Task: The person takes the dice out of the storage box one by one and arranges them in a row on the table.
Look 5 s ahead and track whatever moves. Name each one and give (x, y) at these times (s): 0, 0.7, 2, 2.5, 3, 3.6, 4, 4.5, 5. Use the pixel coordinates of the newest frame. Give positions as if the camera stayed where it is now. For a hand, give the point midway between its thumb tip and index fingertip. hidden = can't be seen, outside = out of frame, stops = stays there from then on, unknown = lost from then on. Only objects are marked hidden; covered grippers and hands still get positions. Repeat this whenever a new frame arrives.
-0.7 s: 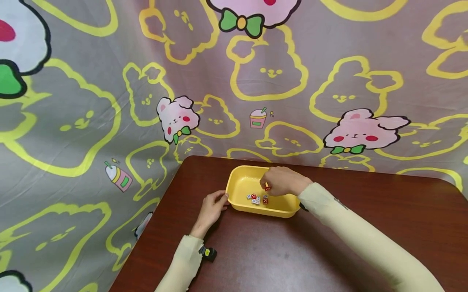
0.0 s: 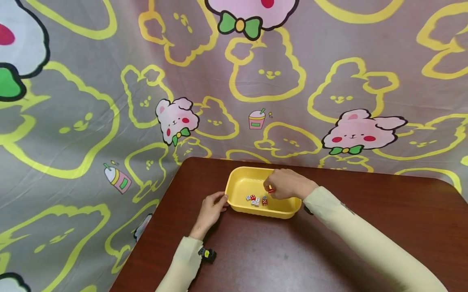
red die with white pips: (271, 191) (278, 191) (288, 193) (293, 193) (300, 193) (310, 195) (316, 198) (324, 202) (335, 206)
right hand: (272, 195) (278, 196) (288, 198) (294, 197) (302, 198) (311, 200) (317, 203) (324, 208) (336, 210)

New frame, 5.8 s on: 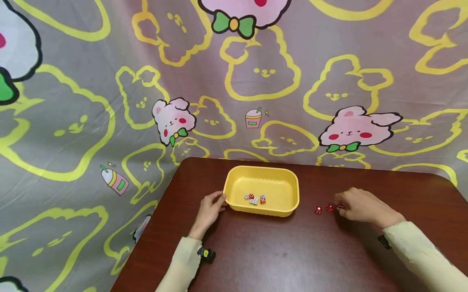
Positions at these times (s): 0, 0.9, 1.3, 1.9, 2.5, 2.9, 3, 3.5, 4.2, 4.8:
right hand: (342, 211) (347, 214) (347, 215) (346, 213) (340, 206) (337, 204) (336, 203) (327, 201) (315, 198) (301, 194)

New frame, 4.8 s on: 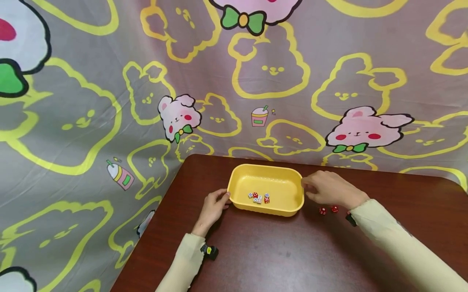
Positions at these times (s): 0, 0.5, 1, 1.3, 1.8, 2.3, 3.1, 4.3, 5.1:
right hand: (307, 194) (297, 192) (288, 188) (282, 187) (274, 185) (266, 185) (258, 190) (255, 190) (256, 194)

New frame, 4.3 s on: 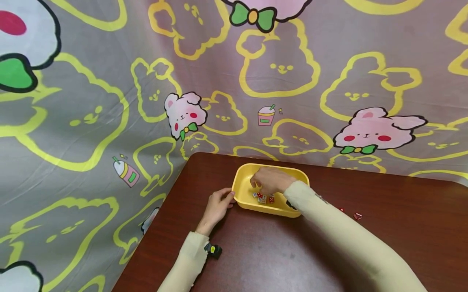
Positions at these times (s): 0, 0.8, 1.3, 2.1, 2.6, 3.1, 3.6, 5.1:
red die with white pips: (260, 195) (256, 191) (256, 191) (257, 190) (259, 189) (263, 189) (269, 189) (290, 191)
right hand: (260, 190) (261, 194) (262, 194) (261, 195) (261, 195) (266, 193) (269, 194) (290, 194)

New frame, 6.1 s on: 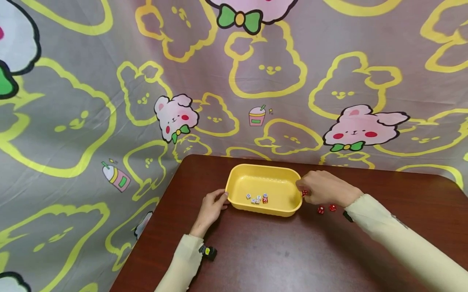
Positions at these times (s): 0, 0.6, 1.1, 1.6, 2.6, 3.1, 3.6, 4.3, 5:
red die with white pips: (305, 192) (319, 195) (333, 196) (345, 200) (363, 209) (365, 211) (366, 211) (365, 212) hidden
right hand: (307, 196) (321, 199) (336, 202) (348, 206) (362, 213) (364, 215) (364, 216) (365, 215) (359, 209)

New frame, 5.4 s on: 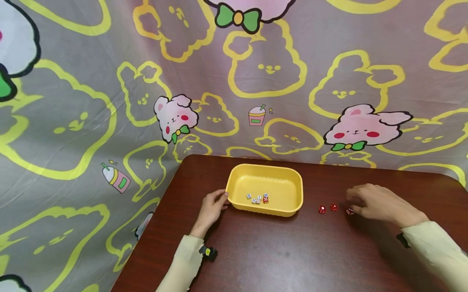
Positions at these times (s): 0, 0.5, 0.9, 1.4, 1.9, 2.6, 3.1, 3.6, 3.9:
right hand: (350, 206) (345, 205) (333, 202) (316, 198) (302, 191) (285, 188) (272, 190) (267, 192) (267, 193)

